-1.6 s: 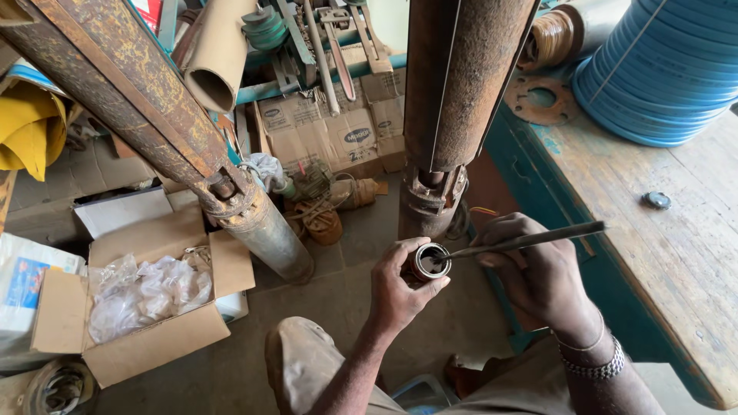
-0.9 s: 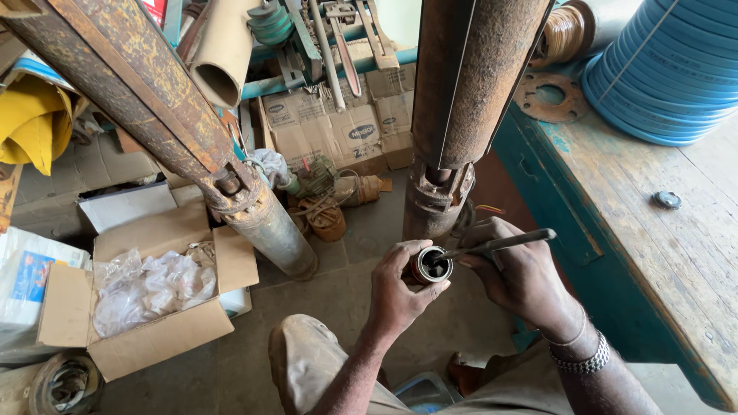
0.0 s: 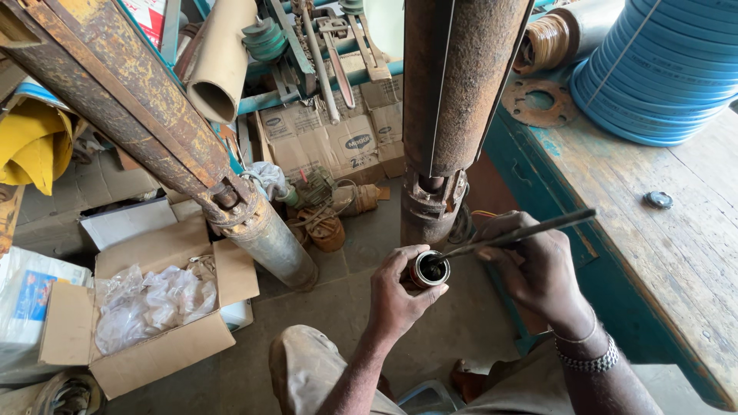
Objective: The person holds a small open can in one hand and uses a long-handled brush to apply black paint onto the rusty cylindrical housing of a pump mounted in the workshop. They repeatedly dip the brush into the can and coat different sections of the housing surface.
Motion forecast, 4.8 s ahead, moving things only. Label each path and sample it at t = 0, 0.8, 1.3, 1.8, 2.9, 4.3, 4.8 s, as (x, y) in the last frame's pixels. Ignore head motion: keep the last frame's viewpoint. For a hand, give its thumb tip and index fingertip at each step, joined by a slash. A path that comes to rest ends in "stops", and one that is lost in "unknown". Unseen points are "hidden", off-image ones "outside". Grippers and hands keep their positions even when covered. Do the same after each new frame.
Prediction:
small open paint can: (429, 270) (432, 252) (437, 229) (430, 228) (433, 242) (429, 253) (432, 254)
long-handled paintbrush: (514, 236) (539, 212) (505, 213) (612, 58) (540, 102) (634, 67) (615, 72)
left hand: (446, 286)/(425, 248) (449, 269)/(428, 229) (457, 246)/(432, 208) (454, 246)/(427, 208) (454, 260)/(433, 222) (450, 271)/(428, 233) (453, 272)/(431, 233)
right hand: (483, 250)/(489, 239) (533, 205)/(536, 207) (520, 205)/(506, 210) (555, 12)/(583, 19) (517, 69)/(527, 81) (598, 7)/(602, 31) (585, 16)/(589, 38)

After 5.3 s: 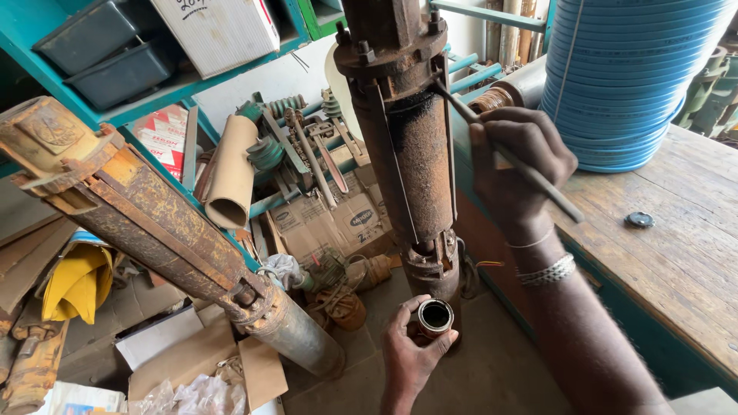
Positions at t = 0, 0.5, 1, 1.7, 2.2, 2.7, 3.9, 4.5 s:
long-handled paintbrush: (505, 152) (448, 170) (464, 161) (469, 173) (501, 127) (540, 154) (540, 120) (553, 220)
left hand: (456, 332)/(429, 298) (458, 332)/(430, 299) (458, 330)/(432, 296) (456, 332)/(430, 300) (462, 334)/(436, 301) (462, 332)/(437, 297) (468, 335)/(440, 301) (468, 325)/(442, 291)
right hand: (467, 126)/(475, 134) (423, 155)/(434, 165) (425, 136)/(436, 148) (439, 137)/(455, 145) (488, 118)/(498, 127) (501, 124)/(512, 134) (497, 97)/(507, 111) (524, 230)/(524, 225)

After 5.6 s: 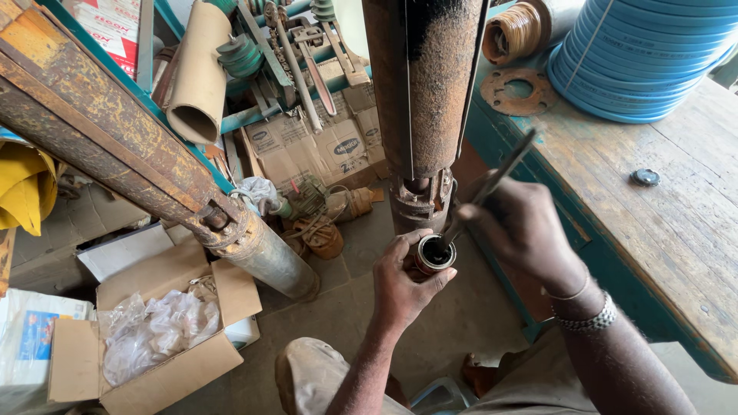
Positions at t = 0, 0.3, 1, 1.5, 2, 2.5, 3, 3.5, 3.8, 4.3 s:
small open paint can: (434, 254) (433, 240) (431, 208) (419, 222) (426, 228) (423, 232) (428, 235) (428, 245) stops
long-handled paintbrush: (487, 190) (520, 169) (494, 173) (590, 75) (547, 92) (498, 126) (494, 133) (512, 89) (501, 118) (565, 91)
left hand: (453, 269)/(431, 233) (452, 257)/(429, 218) (452, 223)/(426, 187) (443, 238)/(416, 200) (450, 244)/(426, 208) (448, 249)/(424, 213) (454, 251)/(427, 214) (449, 259)/(425, 225) stops
right hand: (461, 211)/(469, 207) (507, 168)/(505, 174) (516, 167)/(499, 173) (551, 31)/(559, 34) (502, 57)/(516, 65) (465, 87)/(480, 94) (448, 100)/(457, 111) (467, 63)/(476, 73) (453, 96)/(466, 101) (514, 62)/(517, 69)

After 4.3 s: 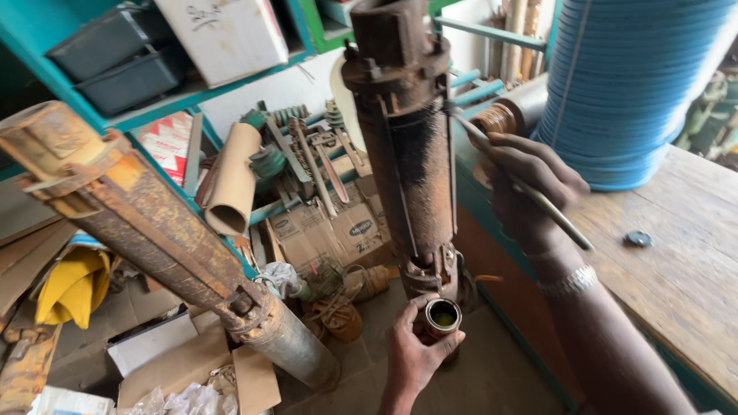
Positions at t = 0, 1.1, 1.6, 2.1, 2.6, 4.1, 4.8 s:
small open paint can: (441, 317) (458, 315) (453, 312) (453, 318) (447, 319) (429, 309) (429, 316)
long-handled paintbrush: (521, 183) (529, 173) (551, 225) (509, 261) (510, 250) (560, 169) (542, 169)
left hand: (463, 334)/(437, 300) (481, 331)/(457, 295) (476, 327)/(450, 294) (474, 334)/(447, 296) (470, 333)/(442, 296) (454, 322)/(428, 289) (453, 331)/(427, 297)
right hand: (478, 165)/(481, 170) (498, 167)/(496, 167) (518, 223)/(513, 219) (479, 282)/(486, 277) (482, 270)/(486, 269) (535, 159)/(535, 153) (487, 149)/(492, 148)

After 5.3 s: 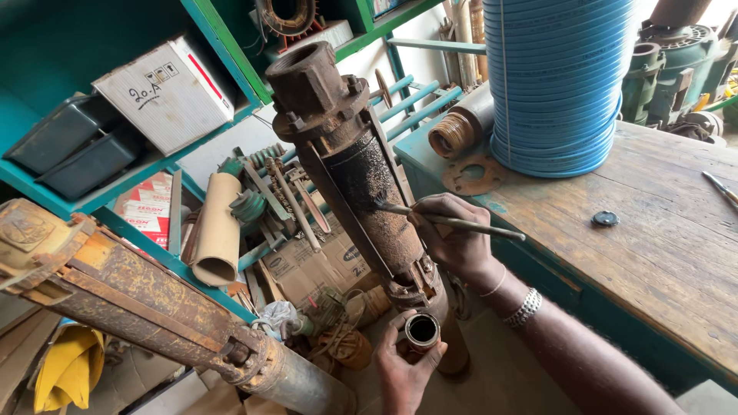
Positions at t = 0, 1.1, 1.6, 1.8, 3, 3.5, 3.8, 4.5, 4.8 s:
small open paint can: (420, 332) (426, 337) (426, 339) (425, 336) (407, 345) (412, 348) (415, 346) (432, 339) (435, 338)
long-handled paintbrush: (447, 220) (454, 219) (436, 236) (455, 218) (397, 185) (454, 208) (452, 239) (510, 256) (470, 292)
left hand: (445, 342)/(416, 312) (451, 350)/(423, 319) (449, 349)/(421, 319) (449, 349)/(422, 318) (430, 357)/(400, 327) (436, 360)/(406, 329) (440, 360)/(412, 327) (453, 350)/(423, 318) (456, 350)/(426, 318)
right hand: (410, 201)/(419, 198) (409, 190)/(415, 190) (399, 215)/(402, 215) (403, 197)/(411, 201) (365, 178)/(379, 177) (411, 194)/(418, 199) (419, 228)/(430, 224) (473, 276)/(473, 265) (449, 323)/(449, 310)

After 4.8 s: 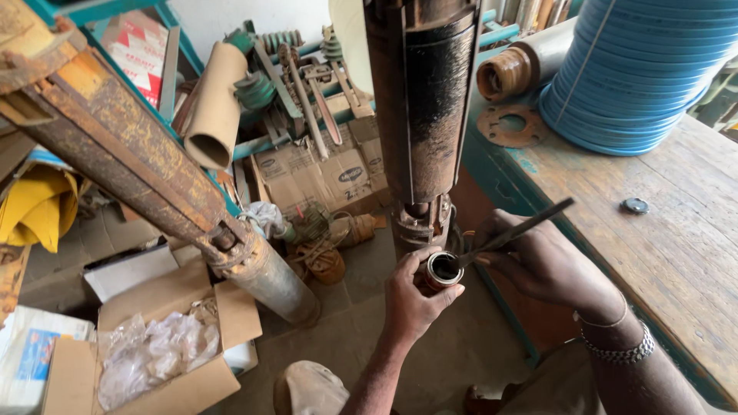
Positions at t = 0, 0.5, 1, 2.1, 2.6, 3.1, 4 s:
small open paint can: (442, 270) (440, 272) (442, 274) (443, 241) (422, 261) stops
long-handled paintbrush: (512, 233) (517, 210) (519, 207) (493, 225) (550, 154) (539, 155) (529, 175)
left hand: (460, 286)/(438, 249) (458, 289)/(435, 253) (459, 290)/(436, 253) (464, 258)/(443, 222) (444, 276)/(424, 242) (445, 287)/(427, 250) (446, 283)/(429, 251)
right hand: (478, 258)/(483, 246) (482, 240)/(488, 236) (483, 235)/(489, 232) (503, 209)/(487, 221) (531, 140)/(528, 134) (495, 141)/(502, 139) (489, 156)/(492, 155)

